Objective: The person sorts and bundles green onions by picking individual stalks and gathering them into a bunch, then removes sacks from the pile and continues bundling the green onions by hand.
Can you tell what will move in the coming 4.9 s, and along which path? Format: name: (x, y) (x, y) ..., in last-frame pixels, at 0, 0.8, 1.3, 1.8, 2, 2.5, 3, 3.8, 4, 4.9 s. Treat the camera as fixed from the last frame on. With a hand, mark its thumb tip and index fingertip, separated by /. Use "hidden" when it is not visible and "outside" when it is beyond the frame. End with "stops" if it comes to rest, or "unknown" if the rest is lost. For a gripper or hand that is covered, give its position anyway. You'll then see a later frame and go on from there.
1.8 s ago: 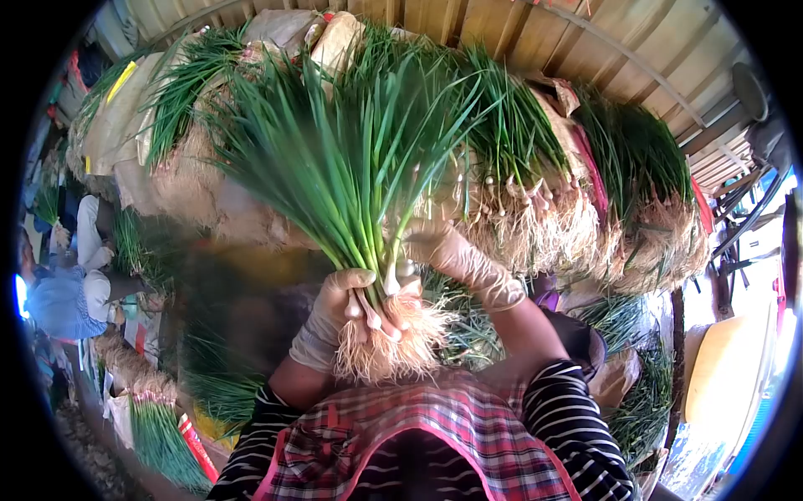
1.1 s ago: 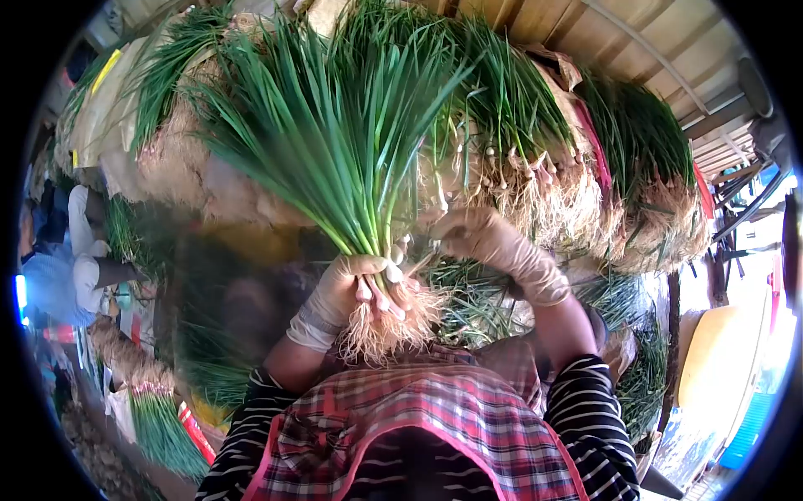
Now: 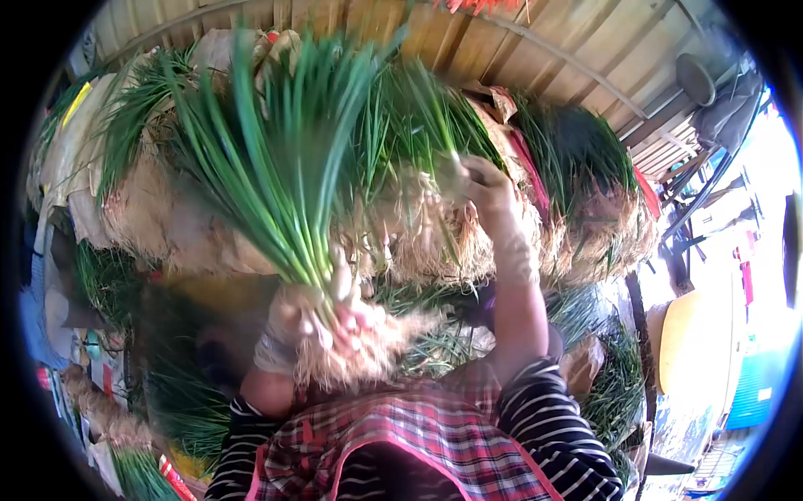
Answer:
left hand: (321, 298)/(347, 254) (315, 276)/(346, 251) (329, 286)/(351, 269) (325, 284)/(355, 280) (332, 288)/(358, 287) (307, 300)/(338, 265) (316, 285)/(340, 274) (335, 293)/(368, 285) (328, 291)/(367, 276) (309, 293)/(341, 275)
right hand: (449, 182)/(449, 164) (417, 243)/(418, 231) (485, 192)/(480, 180) (366, 231)/(365, 209) (348, 241)/(358, 239) (455, 172)/(461, 160) (494, 178)/(492, 151) (388, 295)/(381, 284) (374, 238)/(384, 187) (457, 216)/(456, 212)

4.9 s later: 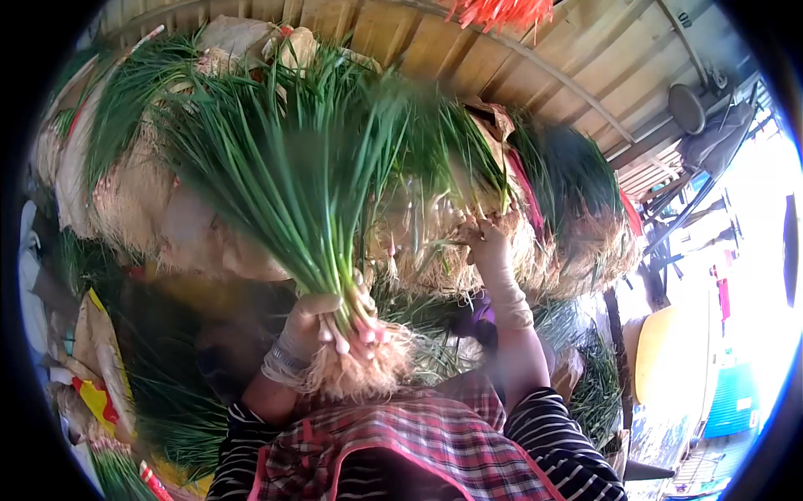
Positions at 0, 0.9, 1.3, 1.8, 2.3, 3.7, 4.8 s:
large bunch of green onions: (314, 238) (304, 239) (304, 243) (329, 233) (333, 239) (342, 235) (350, 222)
left hand: (334, 305)/(366, 287) (315, 305)/(336, 289) (310, 307)/(340, 286) (353, 299)/(385, 294) (344, 301)/(383, 280) (354, 296)/(391, 286) (356, 301)/(395, 276)
right hand: (465, 231)/(464, 227) (410, 314)/(393, 285) (427, 293)/(423, 287) (448, 270)/(447, 265) (397, 235)/(393, 212) (421, 322)/(416, 311) (530, 191)/(531, 193)

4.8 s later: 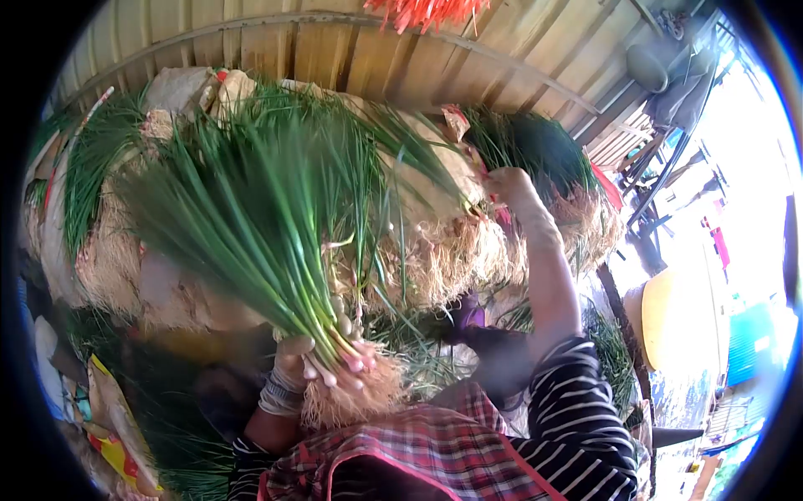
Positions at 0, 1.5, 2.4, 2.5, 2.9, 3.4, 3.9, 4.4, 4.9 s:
large bunch of green onions: (289, 269) (290, 279) (299, 282) (300, 280) (301, 276) (308, 272) (266, 263) (304, 293) (334, 307)
left hand: (306, 345)/(344, 313) (311, 341)/(346, 333) (311, 336)/(348, 319) (312, 336)/(346, 314) (313, 338)/(352, 330) (315, 328)/(354, 316) (281, 328)/(316, 303) (315, 341)/(346, 328) (327, 322)/(376, 285)
right hand: (490, 189)/(492, 191) (375, 269)/(370, 265) (360, 294)/(353, 280) (357, 299)/(349, 277) (356, 313)/(348, 305) (407, 247)/(421, 227) (489, 218)/(487, 213) (367, 277)/(358, 277) (501, 369)/(528, 317)

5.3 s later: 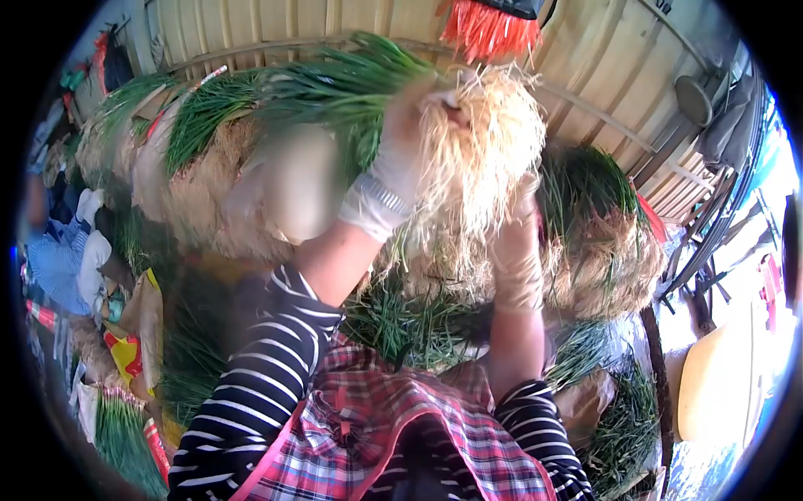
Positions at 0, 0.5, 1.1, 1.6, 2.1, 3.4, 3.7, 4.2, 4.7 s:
large bunch of green onions: (414, 119) (240, 65) (175, 117) (119, 267) (214, 336) hidden hidden hidden hidden
heap of loose green onions: (418, 172) (418, 172) (418, 172) (418, 172) (418, 172) (418, 172) (418, 172) (380, 163) (405, 145)
left hand: (431, 73)/(458, 96) outside (163, 60)/(189, 41) (104, 254)/(112, 245) (239, 345)/(243, 341) (208, 252)/(204, 241) (288, 187)/(288, 171) (377, 160)/(386, 167) (342, 197)/(349, 197)
right hand: (529, 168)/(493, 146) (411, 275)/(429, 208) (386, 213)/(384, 196) (308, 234)/(302, 222) (326, 258)/(332, 248) (336, 316)/(333, 307) (431, 202)/(441, 188) (387, 158)/(395, 145) (502, 159)/(499, 153)

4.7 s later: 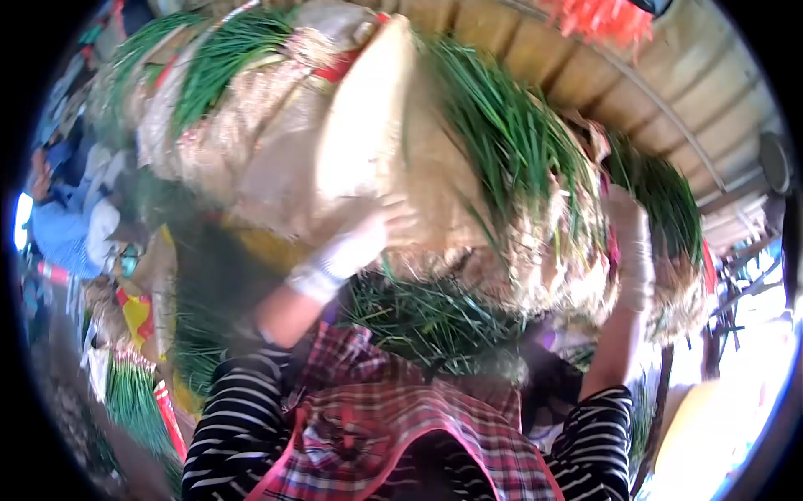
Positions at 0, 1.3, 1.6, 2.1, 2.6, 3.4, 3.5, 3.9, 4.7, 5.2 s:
small bunch of green onions: hidden (400, 234) (413, 231) (392, 233) (401, 258) (424, 226) (417, 229) (396, 239) (376, 241) (407, 232)
left hand: (403, 207)/(410, 197) (425, 285)/(443, 278) (436, 277)/(442, 264) (409, 284)/(419, 293) (418, 323)/(413, 297) (445, 261)/(449, 275) (440, 264)/(446, 274) (402, 284)/(423, 291) (383, 286)/(395, 308) (428, 274)/(436, 274)
right hand: (619, 202)/(615, 187) (495, 269)/(497, 260) (466, 280)/(474, 277) (425, 248)/(428, 241) (447, 269)/(443, 268) (461, 275)/(469, 272) (449, 282)/(455, 273) (449, 280)/(447, 249) (481, 261)/(485, 256) (491, 249)/(492, 240)

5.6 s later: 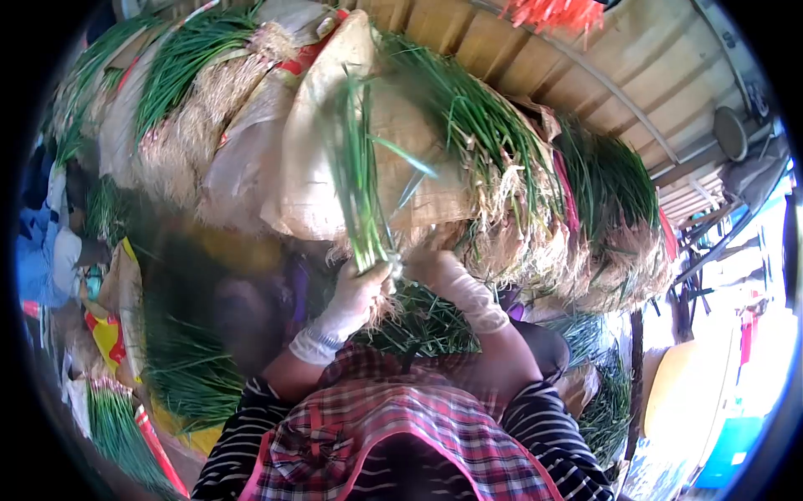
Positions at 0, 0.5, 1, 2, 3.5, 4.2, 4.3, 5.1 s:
small bunch of green onions: (364, 213) (334, 205) (339, 207) (288, 192) (285, 219) (327, 206) (325, 206) (334, 200)
heap of loose green onions: (483, 132) (458, 122) (442, 132) stops
left hand: (386, 261)/(394, 257) (355, 249)/(369, 256) (370, 266)/(368, 268) (324, 234)/(324, 228) (307, 262)/(322, 261) (361, 244)/(358, 239) (356, 245)/(355, 241) (359, 242)/(365, 245)
right hand: (417, 264)/(413, 257) (486, 192)/(487, 189) (435, 196)/(433, 193) (343, 232)/(350, 218) (402, 298)/(400, 284) (390, 240)/(385, 229) (392, 230)/(390, 221) (391, 177)/(399, 180)

